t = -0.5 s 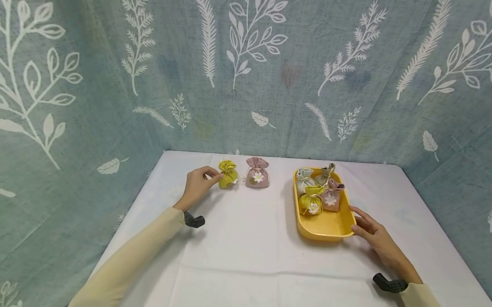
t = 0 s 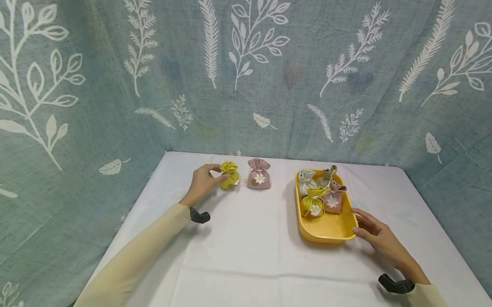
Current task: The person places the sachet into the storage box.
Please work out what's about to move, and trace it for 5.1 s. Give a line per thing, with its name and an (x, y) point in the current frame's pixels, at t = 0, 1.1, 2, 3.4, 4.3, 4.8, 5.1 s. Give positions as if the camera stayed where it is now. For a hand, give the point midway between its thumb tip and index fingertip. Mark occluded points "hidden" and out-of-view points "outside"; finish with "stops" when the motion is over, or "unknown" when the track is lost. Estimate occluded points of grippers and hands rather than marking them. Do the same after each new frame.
yellow drawstring sachet: (230, 176) (230, 176) (244, 178) (305, 195) (339, 213) stops
left hand: (217, 171) (221, 172) (237, 175) (297, 191) (331, 209) (337, 207) (334, 203)

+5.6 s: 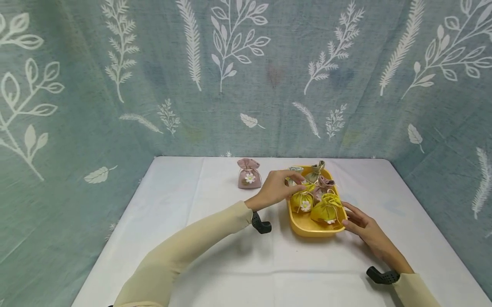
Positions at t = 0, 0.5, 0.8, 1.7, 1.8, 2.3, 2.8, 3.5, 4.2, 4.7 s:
pink drawstring sachet: (249, 175) (249, 175) (249, 175) (249, 175) (248, 176) (249, 176) (250, 176) (249, 178) (255, 183) (268, 192)
left hand: (295, 184) (257, 179) (243, 179) (235, 173) (238, 173) (240, 171) (238, 171) (239, 174) (246, 180) (260, 188)

